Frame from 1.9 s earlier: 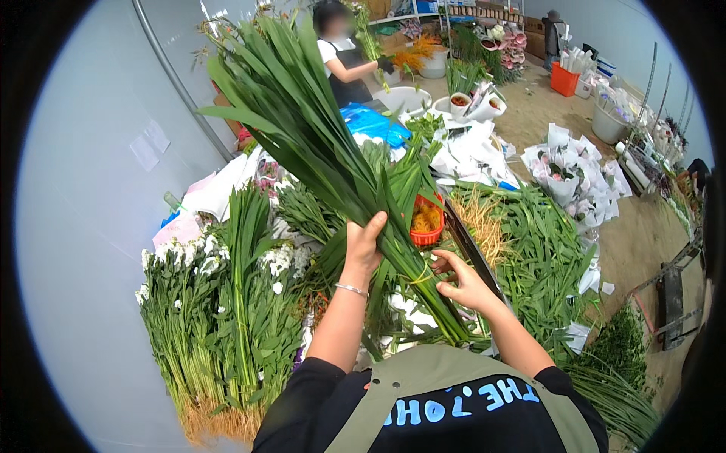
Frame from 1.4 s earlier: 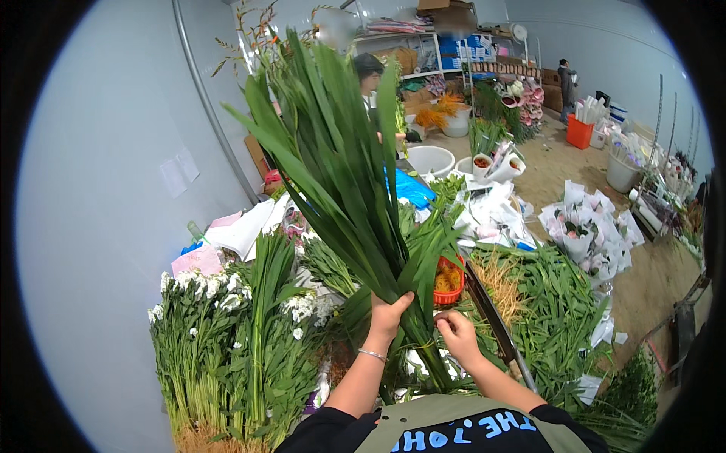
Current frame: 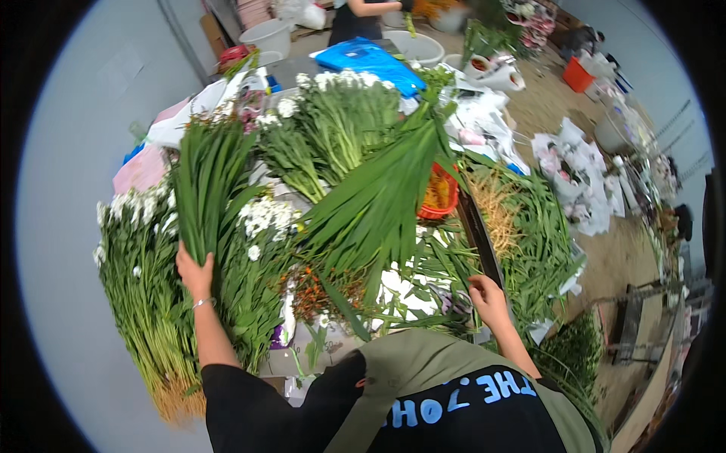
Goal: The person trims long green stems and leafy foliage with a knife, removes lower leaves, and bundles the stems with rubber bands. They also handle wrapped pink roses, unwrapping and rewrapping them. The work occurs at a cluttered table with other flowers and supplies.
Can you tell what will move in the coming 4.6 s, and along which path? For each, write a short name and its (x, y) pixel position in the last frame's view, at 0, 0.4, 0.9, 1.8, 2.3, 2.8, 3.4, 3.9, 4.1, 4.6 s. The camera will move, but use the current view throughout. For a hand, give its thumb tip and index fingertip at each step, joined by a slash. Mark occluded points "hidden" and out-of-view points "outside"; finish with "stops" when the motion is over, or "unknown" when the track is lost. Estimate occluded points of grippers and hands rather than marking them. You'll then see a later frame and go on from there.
bundle of long green leafy stems: (210, 210) (225, 191) (234, 181) stops
bundle of long green leafy stems: (357, 204) (357, 204) (377, 193) (372, 139) (426, 219) (371, 246) (312, 287) (286, 279) (309, 248) (312, 227)
long lever knife with blue handle: (481, 243) (481, 243) (481, 243) (481, 243) (481, 243) (481, 243) (483, 266) (556, 246) (560, 196) (543, 163)
left hand: (206, 256)/(180, 242) (234, 225)/(232, 226) (403, 189)/(398, 147) (340, 154)/(366, 117) (365, 360)/(401, 357) (275, 281)/(292, 248) (201, 308)/(208, 291) (236, 297)/(245, 278) (257, 264)/(265, 250) (272, 239)/(282, 229)
right hand: (473, 290)/(473, 280) (471, 267)/(471, 259) (481, 306)/(499, 285) (476, 280)/(495, 257) (467, 236)/(440, 222) (388, 309)/(361, 300) (496, 367)/(507, 359) (621, 285)/(636, 267) (640, 185)/(648, 178) (626, 101)/(633, 104)

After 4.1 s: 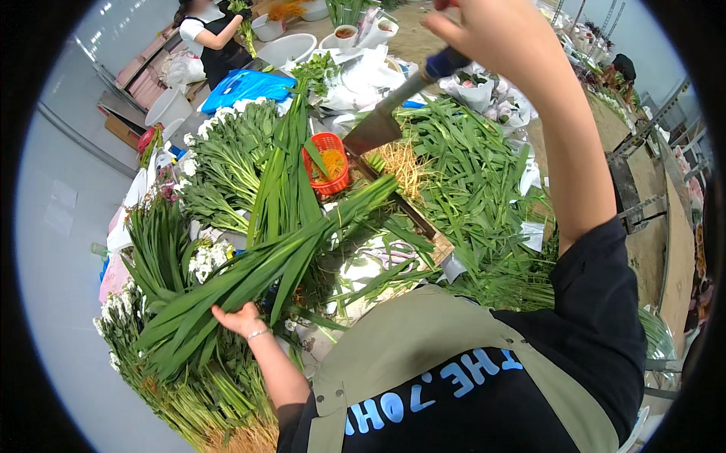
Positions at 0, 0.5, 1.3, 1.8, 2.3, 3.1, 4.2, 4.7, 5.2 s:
bundle of long green leafy stems: (259, 272) (256, 252) (256, 262) (222, 293) (200, 338) (184, 323) (189, 345) (177, 374) (185, 385)
long lever knife with blue handle: (395, 102) (361, 85) (418, 213) (394, 237) stops
left hand: (211, 304)/(215, 291) (219, 280)/(224, 268) (223, 282)/(226, 269) (170, 331)/(169, 305) (154, 367)/(142, 336) (189, 317)/(187, 281) (204, 335)/(206, 318) (190, 379)/(189, 366) (179, 385)/(186, 390)
right hand: (434, 25)/(453, 12) outside (496, 298)/(508, 287) (382, 248)/(372, 214) (344, 307)/(326, 282) (306, 286)/(307, 279) (360, 234)/(361, 247) (533, 163)/(526, 170) (362, 310)/(350, 290)

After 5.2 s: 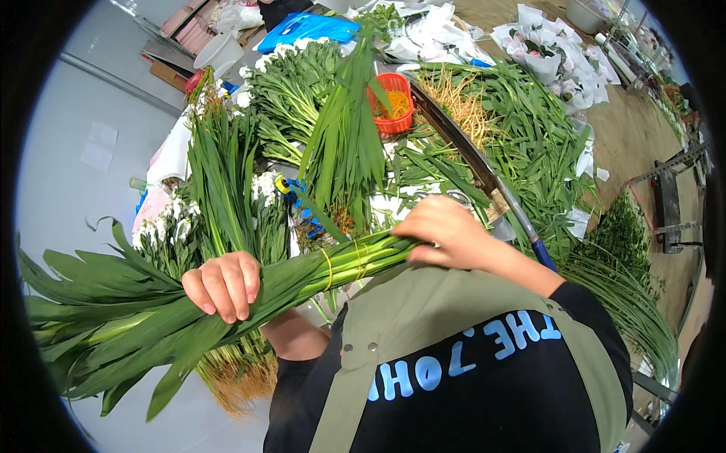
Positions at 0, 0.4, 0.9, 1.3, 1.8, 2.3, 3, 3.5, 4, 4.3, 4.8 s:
bundle of long green leafy stems: (210, 306) (217, 299) (215, 314) (214, 314) (203, 224) (216, 142) (217, 162) (229, 145) (250, 145) (252, 142) (248, 154)
left hand: (204, 303)/(210, 310) (207, 298)/(213, 305) (202, 329)/(208, 332) (207, 336)/(211, 336) (195, 225)/(202, 195) (240, 172)/(260, 118) (251, 159)/(233, 155) (281, 153)/(244, 148) (301, 148)/(272, 141) (272, 161)/(278, 130) (259, 160)/(282, 142)
right hand: (420, 246)/(412, 222) (408, 249)/(407, 241) (422, 225)/(413, 215) (473, 169)/(466, 160) (402, 232)/(388, 185) (396, 222)/(388, 177) (471, 144)/(477, 142) (407, 205)/(406, 201) (432, 206)/(428, 201) (437, 196)/(437, 193) (460, 196)/(462, 196)

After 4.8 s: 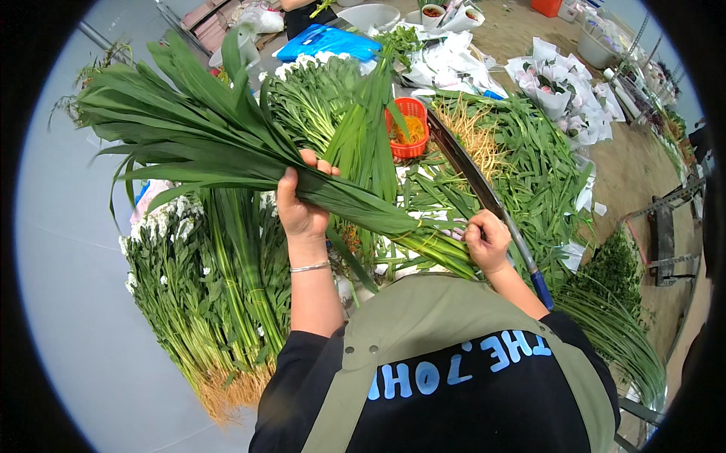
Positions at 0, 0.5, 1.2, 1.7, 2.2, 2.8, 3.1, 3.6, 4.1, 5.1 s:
bundle of long green leafy stems: (272, 164) (249, 188) (235, 182) (232, 186) (233, 187) (159, 235) (129, 219) (229, 205) (233, 200) (238, 171)
bundle of long green leafy stems: (365, 142) (365, 142) (365, 142) (365, 142) (365, 142) (365, 142) (365, 142) (365, 142) (341, 118) (251, 12)
left hand: (284, 171)/(307, 156) (248, 188)/(272, 169) (260, 186)/(281, 173) (249, 192)/(272, 180) (248, 193)/(270, 181) (160, 225)/(168, 218) (153, 241)/(143, 236) (236, 256)/(214, 252) (249, 265)/(225, 257) (313, 218)/(299, 196)
right hand: (470, 226)/(472, 226) (552, 224)/(549, 223) (432, 209)/(433, 203) (408, 241)/(410, 227) (420, 229)/(425, 226) (562, 205)/(570, 193) (540, 190)/(545, 176) (445, 149)/(441, 134) (382, 99)/(359, 101) (350, 20)/outside

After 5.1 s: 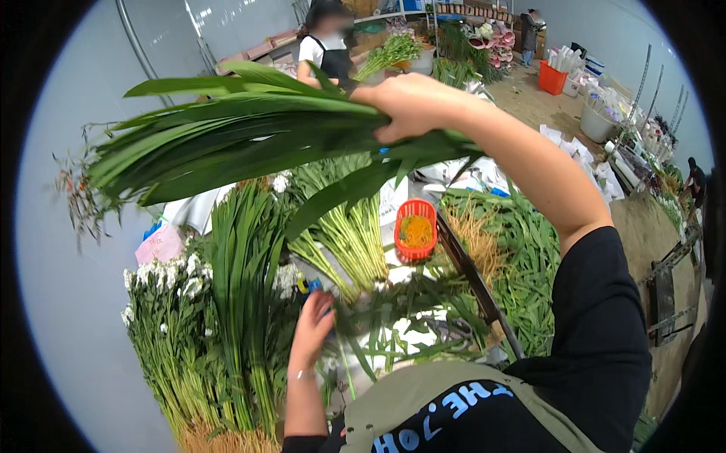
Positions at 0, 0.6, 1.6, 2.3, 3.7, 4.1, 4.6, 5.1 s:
bundle of long green leafy stems: (301, 130) (261, 311) (314, 291) (321, 294) (278, 328) (275, 323) (257, 336) (256, 342)
long lever knife with blue handle: (479, 289) (479, 289) (497, 209) (506, 285) (493, 289) stops
left hand: (326, 313)/(314, 288) (233, 315)/(246, 294) (305, 295)/(314, 286) (313, 299)/(321, 290) (247, 362)/(247, 311) (233, 314)/(248, 292) (211, 328)/(225, 315) (204, 332)/(213, 320)
right hand: (383, 137)/(362, 104) (523, 325)/(536, 298) (594, 219)/(594, 210) (559, 359)/(570, 329) (457, 301)/(457, 294) (448, 310)/(448, 305) (511, 260)/(517, 247) (487, 266)/(486, 258)

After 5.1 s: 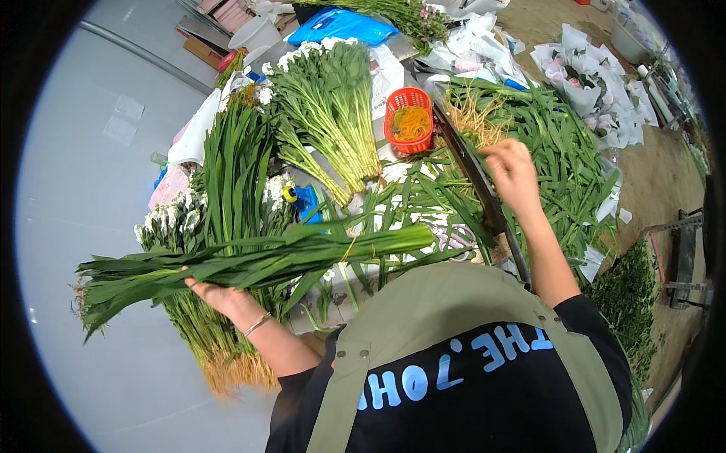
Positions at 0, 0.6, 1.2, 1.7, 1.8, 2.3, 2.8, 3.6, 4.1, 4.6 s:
bundle of long green leafy stems: (250, 263) (242, 268) (228, 285) (201, 277) (206, 255) (245, 251) (239, 264) (247, 266) (249, 272) (247, 280)
left hand: (183, 268)/(191, 254) (195, 271)/(205, 252) (181, 293)/(191, 276) (175, 260)/(174, 218) (194, 274)/(198, 226) (218, 277)/(223, 226) (215, 286)/(213, 251) (211, 285)/(216, 252) (202, 292)/(208, 260) (193, 299)/(191, 273)
right hand: (482, 163)/(481, 153) (375, 249)/(375, 217) (524, 139)/(525, 136) (379, 273)/(367, 253) (385, 265)/(380, 243) (400, 240)/(400, 228) (416, 210)/(419, 210) (442, 181)/(443, 193) (574, 146)/(570, 138) (432, 234)/(427, 228)

